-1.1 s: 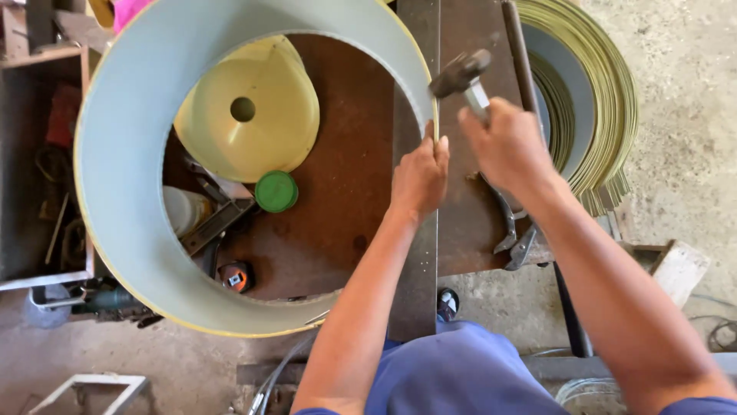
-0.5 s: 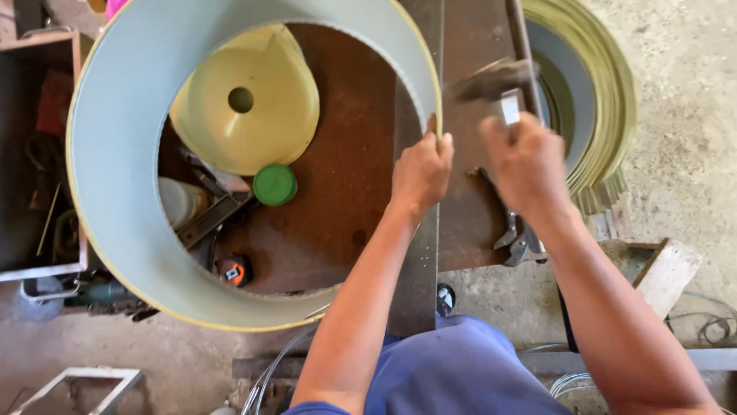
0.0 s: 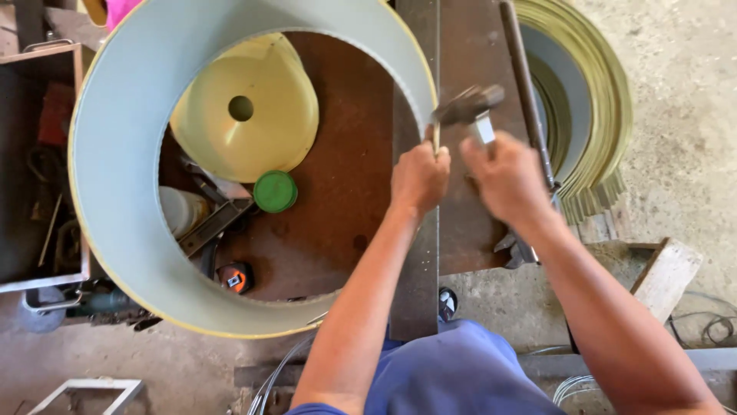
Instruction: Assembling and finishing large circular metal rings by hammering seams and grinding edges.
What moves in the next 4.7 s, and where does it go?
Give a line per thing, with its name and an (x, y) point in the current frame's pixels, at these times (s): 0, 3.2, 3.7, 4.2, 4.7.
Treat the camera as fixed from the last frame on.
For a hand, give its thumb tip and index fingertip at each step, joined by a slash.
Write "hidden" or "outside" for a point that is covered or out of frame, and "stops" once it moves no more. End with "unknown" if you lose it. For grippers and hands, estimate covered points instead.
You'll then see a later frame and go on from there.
large yellow and grey sheet-metal ring: (253, 150) (445, 113) (391, 95) stops
ball-peen hammer with steel handle: (483, 126) (468, 185) (473, 188) (478, 141) (475, 146)
left hand: (443, 147)/(435, 143) outside (451, 191)/(433, 152) (454, 199)/(443, 152) (455, 198)/(444, 150)
right hand: (470, 139)/(484, 161) (436, 188)/(456, 196) (457, 184)/(453, 200) (470, 146)/(477, 159) (468, 146)/(476, 159)

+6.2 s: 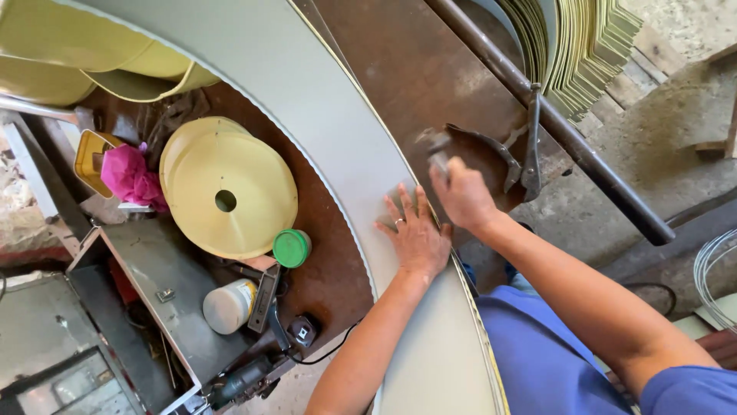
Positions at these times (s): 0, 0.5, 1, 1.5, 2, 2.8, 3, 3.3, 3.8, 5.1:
ball-peen hammer with steel handle: (440, 163) (435, 176) (451, 143) (441, 170) (468, 138) (452, 168) (482, 143) (452, 169) (430, 187) (423, 189)
left hand: (449, 233)/(415, 191) (445, 236)/(412, 191) (440, 233)/(413, 195) (444, 234)/(414, 194) (444, 240)/(415, 203) (451, 248)/(416, 210) (443, 239)/(415, 205) (441, 239)/(414, 208) (442, 238)/(416, 206) (439, 244)/(410, 209)
right hand: (432, 170)/(448, 178) (432, 186)/(450, 191) (441, 153)/(454, 166) (434, 176)/(447, 183) (451, 150)/(462, 163) (446, 181)/(462, 184) (494, 145)/(479, 177) (452, 173)/(456, 195) (433, 188)/(440, 199) (424, 191)/(439, 203)

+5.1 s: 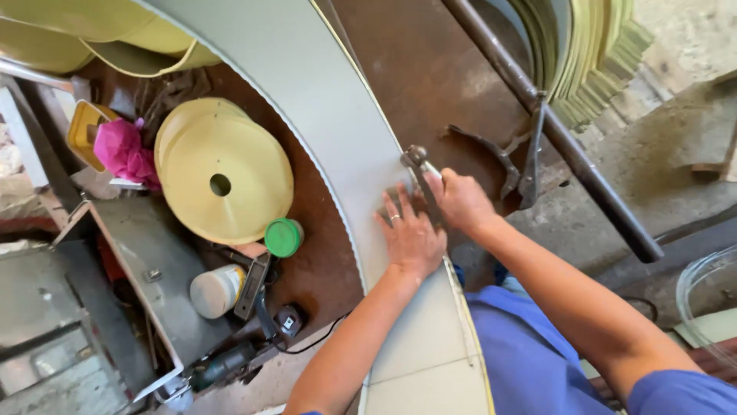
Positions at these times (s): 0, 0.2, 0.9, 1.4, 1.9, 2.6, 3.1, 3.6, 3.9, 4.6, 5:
ball-peen hammer with steel handle: (430, 173) (444, 159) (473, 170) (438, 166) (437, 152) (445, 147) (475, 142) (427, 161) (432, 163) (431, 169) (432, 154)
left hand: (443, 230)/(416, 193) (434, 223)/(408, 186) (488, 251)/(452, 259) (483, 249)/(453, 259) (481, 252)/(451, 258) (479, 247)/(457, 247) (483, 244)/(455, 248) (478, 246)/(447, 253) (477, 244)/(445, 253) (481, 240)/(449, 247) (476, 236)/(456, 243)
right hand: (431, 176)/(445, 189) (446, 163)/(456, 184) (469, 186)/(478, 199) (442, 171)/(451, 197) (439, 157)/(449, 174) (446, 169)/(455, 185) (483, 151)/(473, 183) (431, 165)/(450, 177) (438, 167)/(453, 183) (437, 172)/(454, 189) (434, 159)/(450, 174)

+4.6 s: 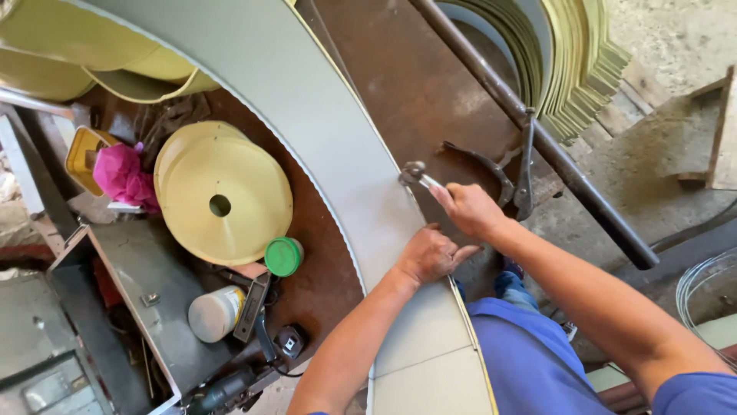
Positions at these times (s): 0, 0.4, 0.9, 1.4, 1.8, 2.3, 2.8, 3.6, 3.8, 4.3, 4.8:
ball-peen hammer with steel handle: (430, 184) (430, 169) (452, 180) (474, 169) (436, 188) (447, 175) (442, 189) (456, 177) (468, 177) (455, 170) (436, 181)
left hand: (480, 253)/(449, 261) (475, 250)/(455, 257) (487, 275)/(451, 284) (479, 262)/(452, 273) (478, 258)/(454, 273) (477, 250)/(464, 259) (468, 253)/(454, 260) (475, 259)/(443, 268) (486, 271)/(450, 282) (479, 263)/(449, 273) (476, 260)/(450, 272)
right hand: (435, 187)/(451, 203) (432, 175)/(448, 189) (455, 197)/(469, 198) (462, 188)/(473, 205) (451, 200)/(463, 202) (451, 184)/(465, 190) (451, 203)/(462, 208) (458, 191)/(473, 199) (465, 195)/(480, 203) (453, 180)/(467, 190) (451, 196)/(462, 196)

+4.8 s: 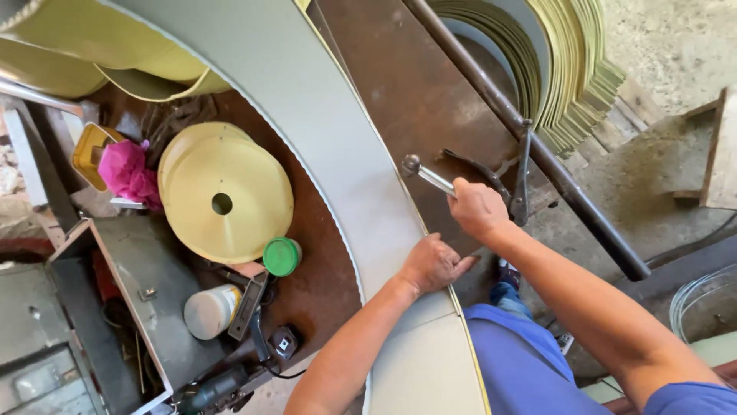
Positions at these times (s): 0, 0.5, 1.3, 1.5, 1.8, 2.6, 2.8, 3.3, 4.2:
ball-peen hammer with steel handle: (435, 180) (502, 140) (453, 177) (435, 185) (448, 191) (444, 171) (433, 183) (447, 183) (439, 189)
left hand: (474, 260)/(448, 271) (471, 254)/(444, 268) (469, 253)/(443, 269) (467, 260)/(445, 270) (467, 260)/(441, 272) (475, 264)/(444, 273) (473, 265)/(445, 274) (472, 265)/(443, 274) (419, 214)/(403, 193)
right hand: (450, 195)/(462, 196) (477, 167)/(485, 188) (451, 184)/(460, 191) (447, 195)/(460, 200) (456, 204)/(473, 209) (443, 179)/(458, 187) (450, 194)/(461, 196) (449, 193)/(462, 199) (451, 197)/(457, 189)

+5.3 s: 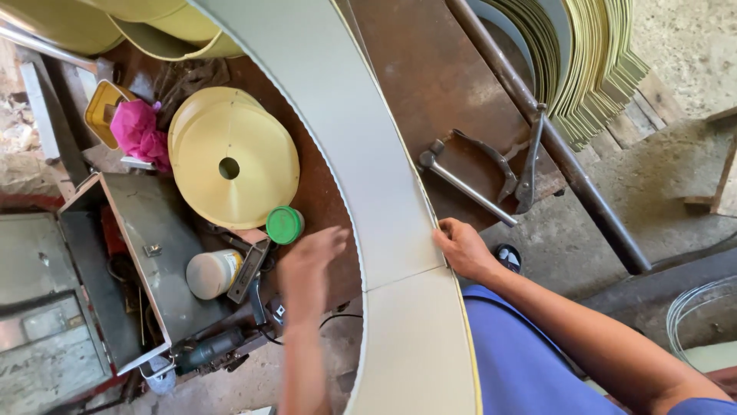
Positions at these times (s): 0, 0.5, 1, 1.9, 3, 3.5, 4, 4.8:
large yellow and grey sheet-metal ring: (368, 159) (380, 249) (283, 355) (242, 295) (312, 213) (316, 217) (345, 197) (362, 208)
left hand: (332, 238)/(336, 227) outside outside outside/(194, 388) (214, 399)/(208, 380) (358, 393)/(355, 376) (503, 293)/(505, 287) (218, 313)/(227, 324)
right hand: (433, 231)/(434, 231) (427, 236)/(426, 238) (455, 189)/(454, 187) (471, 219)/(463, 211) (412, 137)/(426, 122) (461, 241)/(459, 225) unknown

